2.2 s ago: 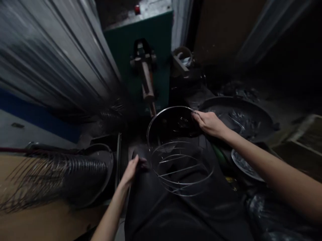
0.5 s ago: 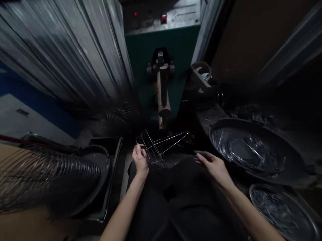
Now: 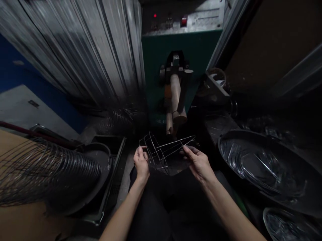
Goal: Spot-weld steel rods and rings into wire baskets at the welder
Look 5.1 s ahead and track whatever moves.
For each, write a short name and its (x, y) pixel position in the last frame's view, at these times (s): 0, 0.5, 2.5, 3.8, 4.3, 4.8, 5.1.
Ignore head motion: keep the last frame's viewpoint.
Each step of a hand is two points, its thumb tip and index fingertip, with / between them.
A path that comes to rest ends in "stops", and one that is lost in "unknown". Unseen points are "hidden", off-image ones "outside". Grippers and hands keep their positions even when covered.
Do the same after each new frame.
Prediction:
right hand: (184, 146)/(184, 147) (178, 144)/(181, 143) (168, 149)/(169, 149) (285, 220)/(285, 217) (319, 237)/(303, 221) (231, 189)/(230, 190) (195, 154)/(194, 155)

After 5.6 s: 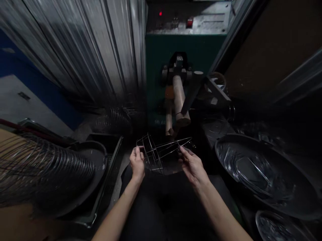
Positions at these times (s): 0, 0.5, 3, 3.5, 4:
round wire basket with handle: hidden hidden (22, 173) (10, 174) (133, 150)

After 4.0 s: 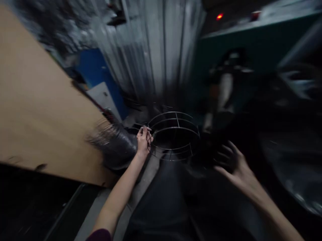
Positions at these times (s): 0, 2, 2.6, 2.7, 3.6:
round wire basket with handle: (173, 136) (229, 178) (214, 174) (211, 176) (219, 155)
curved steel rod: hidden outside (225, 158) (221, 160) (221, 138)
left hand: (146, 126)/(149, 131) outside (231, 153)/(231, 161) (226, 155)/(226, 162) (207, 155)/(207, 136)
right hand: (215, 163)/(230, 140) outside (231, 157)/(229, 152) (227, 151)/(222, 151) (222, 124)/(224, 127)

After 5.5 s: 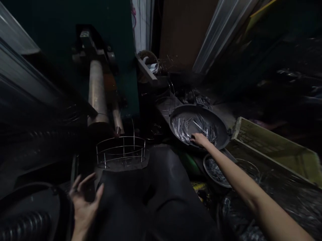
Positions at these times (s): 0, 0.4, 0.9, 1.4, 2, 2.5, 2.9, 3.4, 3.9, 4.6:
round wire basket with handle: (121, 153) (121, 153) (121, 153) (123, 161) (122, 158) (121, 156) (124, 156) (154, 197) (143, 206) (143, 199)
curved steel rod: (192, 137) (195, 129) (155, 136) (139, 127) (124, 143) (123, 141) (130, 141) (140, 138) (136, 166) (145, 159)
left hand: (105, 186)/(88, 176) (167, 175)/(168, 157) (155, 166)/(160, 174) (108, 166)/(95, 141) (107, 157)/(86, 140) (105, 154)/(84, 138) (106, 154)/(87, 136) (152, 227)/(162, 223) (141, 188)/(143, 178) (151, 171)/(160, 171)
right hand: (192, 138)/(192, 137) (191, 113)/(192, 119) (147, 124)/(149, 126) (131, 117)/(135, 123) (113, 120)/(118, 122) (111, 120)/(118, 121) (114, 118)/(119, 118) (155, 152)/(156, 146) (135, 149)/(131, 148) (146, 197)/(143, 193)

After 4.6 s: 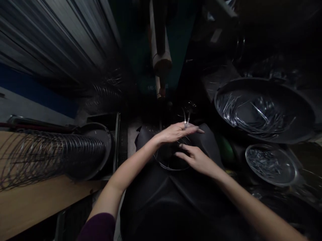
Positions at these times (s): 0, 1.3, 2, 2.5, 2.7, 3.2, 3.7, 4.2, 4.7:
round wire basket with handle: (174, 151) (171, 149) (170, 152) (168, 121) (164, 116) (165, 112) (165, 111) (161, 114) (158, 115)
curved steel rod: (187, 118) (192, 122) (175, 125) (172, 88) (175, 85) hidden hidden hidden hidden
left hand: (193, 127)/(200, 132) (184, 115)/(188, 113) (166, 158)/(168, 141) (163, 124)/(156, 113) (162, 119)/(154, 107) (159, 112)/(151, 99) (158, 110)/(149, 96) (152, 111)/(141, 100) (150, 109)/(137, 99)
right hand: (179, 149)/(175, 147) (194, 155)/(189, 151) (165, 138)/(169, 139) (162, 87)/(168, 91) (163, 81)/(168, 87) (161, 76)/(166, 82) (164, 73)/(169, 80) (160, 77)/(167, 81) (157, 78)/(163, 79)

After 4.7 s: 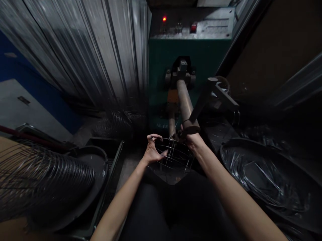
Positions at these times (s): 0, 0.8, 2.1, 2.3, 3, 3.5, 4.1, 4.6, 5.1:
round wire basket with handle: (174, 159) (185, 168) outside outside outside outside (187, 235) (186, 234) (183, 230)
curved steel rod: hidden (202, 144) (204, 203) (209, 208) (210, 202) (182, 166) (179, 144) (180, 142) (178, 141)
left hand: (166, 151)/(158, 139) (177, 166)/(179, 156) (181, 198)/(183, 193) (183, 199)/(185, 193) (191, 197)/(191, 191) (172, 170)/(176, 163) (171, 147)/(170, 146) (171, 146)/(170, 146) (169, 144)/(167, 145)
right hand: (178, 126)/(182, 127) (187, 160)/(185, 162) (232, 239)/(218, 232) outside/(226, 238) outside/(223, 235) (203, 181)/(190, 166) (198, 153)/(186, 144) (197, 151)/(187, 145) (189, 148)/(188, 147)

